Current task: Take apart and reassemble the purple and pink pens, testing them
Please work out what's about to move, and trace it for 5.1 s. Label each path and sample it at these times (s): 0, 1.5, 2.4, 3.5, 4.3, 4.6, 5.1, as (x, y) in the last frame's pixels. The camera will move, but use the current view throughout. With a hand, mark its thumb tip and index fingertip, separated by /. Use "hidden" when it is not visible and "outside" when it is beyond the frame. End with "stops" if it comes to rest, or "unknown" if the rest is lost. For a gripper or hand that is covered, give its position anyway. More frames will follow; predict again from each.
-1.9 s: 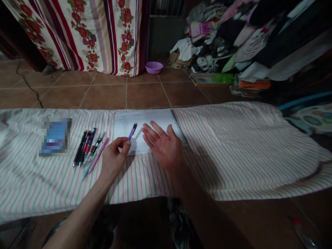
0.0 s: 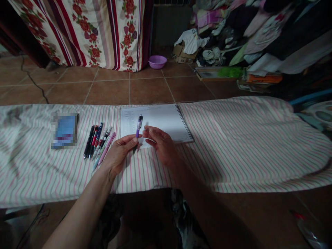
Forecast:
purple pen with black grip: (138, 132) (139, 133) (140, 138) (140, 139) (144, 152) (150, 151) (159, 143)
left hand: (140, 139)/(141, 136) (141, 134)/(140, 129) (139, 141)/(140, 136) (139, 142)/(140, 140) (143, 155)/(145, 155) (150, 155)/(152, 154) (159, 146)/(159, 148)
right hand: (150, 128)/(146, 128) (157, 128)/(157, 125) (155, 128)/(153, 127) (153, 128)/(152, 128) (158, 141)/(158, 141) (166, 143)/(165, 141) (177, 136)/(175, 133)

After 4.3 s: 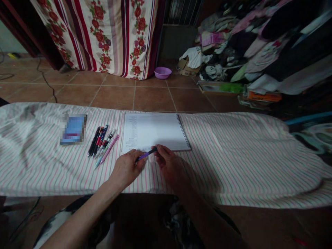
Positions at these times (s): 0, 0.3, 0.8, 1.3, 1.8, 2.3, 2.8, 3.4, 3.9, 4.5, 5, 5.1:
purple pen with black grip: (144, 156) (150, 156) (159, 149) (162, 149) (160, 147) (158, 145) (152, 147) stops
left hand: (143, 158)/(144, 159) (150, 159)/(151, 158) (158, 151)/(159, 154) (161, 150)/(161, 153) (160, 150)/(157, 152) (156, 148)/(153, 152) (152, 150)/(148, 151) stops
right hand: (158, 147)/(158, 147) (165, 149)/(164, 147) (175, 143)/(174, 141) (177, 142)/(177, 141) (176, 141)/(177, 141) (175, 142)/(174, 140) (167, 143)/(168, 142) (166, 143)/(167, 143) (168, 142)/(167, 142) stops

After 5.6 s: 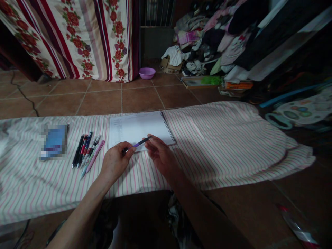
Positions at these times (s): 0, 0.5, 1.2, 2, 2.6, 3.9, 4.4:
purple pen with black grip: (136, 145) (136, 145) (136, 146) (139, 143) (140, 141) (141, 155) (141, 156)
left hand: (134, 147)/(132, 151) (135, 148)/(133, 151) (136, 149)/(134, 150) (138, 145)/(136, 141) (144, 144)/(143, 136) (146, 155)/(146, 150) (145, 157)/(145, 152)
right hand: (151, 138)/(150, 135) (150, 138)/(150, 139) (150, 138)/(150, 139) (155, 136)/(156, 137) (159, 136)/(159, 136) (162, 147)/(161, 147) (162, 147)/(161, 148)

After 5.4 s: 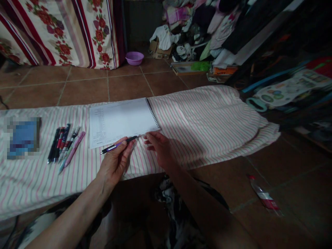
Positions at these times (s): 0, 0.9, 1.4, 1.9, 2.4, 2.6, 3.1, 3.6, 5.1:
small silver pen tip cone: (145, 136) hidden hidden hidden hidden hidden (175, 123) (174, 125) hidden
right hand: (149, 134)/(146, 135) (157, 134)/(156, 134) (167, 129)/(165, 128) (174, 126)/(172, 124) (175, 127)/(173, 125) (175, 128)/(172, 124) (176, 126)/(175, 120) (156, 135)/(155, 135) (171, 126)/(172, 123)

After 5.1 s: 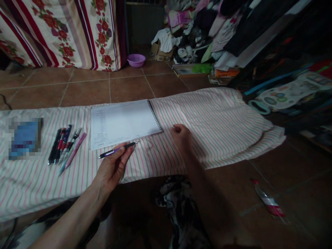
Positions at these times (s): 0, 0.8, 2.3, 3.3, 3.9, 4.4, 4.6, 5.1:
purple pen with black grip: (117, 150) (100, 155) (99, 157) (91, 156) (94, 153) (97, 153) (99, 154) (100, 153)
left hand: (123, 150)/(123, 145) (107, 153)/(107, 149) (112, 154)/(110, 151) (106, 153)/(104, 151) (100, 152)/(99, 148) (104, 152)/(103, 148) (106, 154)/(105, 149) (109, 152)/(107, 149)
right hand: (173, 128)/(174, 126) (134, 151)/(130, 149) (134, 142)/(131, 143) (135, 141)/(132, 142) (122, 152)/(120, 152) (119, 148)/(120, 145) stops

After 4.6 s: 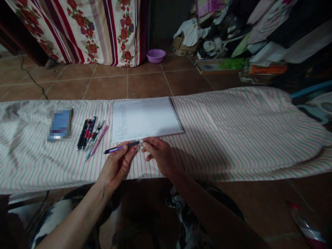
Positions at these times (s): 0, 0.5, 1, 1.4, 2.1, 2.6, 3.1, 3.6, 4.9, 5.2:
purple pen with black grip: (122, 147) (123, 147) (123, 148) (123, 147) (124, 148) (130, 144) (137, 148) (138, 150) (137, 153) (133, 152)
small silver pen tip cone: (141, 141) (142, 142) (142, 143) (142, 142) (143, 142) (148, 138) hidden hidden hidden hidden
left hand: (127, 148)/(127, 144) (130, 147)/(129, 144) (130, 148)/(129, 143) (129, 148)/(129, 144) (130, 148)/(130, 143) (126, 148)/(126, 143) (138, 151)/(137, 146) (139, 156)/(142, 150) (137, 156)/(140, 154) (133, 155)/(137, 154)
right hand: (142, 144)/(142, 142) (143, 144)/(142, 142) (144, 143)/(143, 143) (143, 143)/(142, 142) (144, 143)/(143, 143) (149, 138)/(148, 137) (148, 140)/(148, 144) (145, 142)/(145, 147) (142, 146)/(142, 147) (139, 145)/(138, 147)

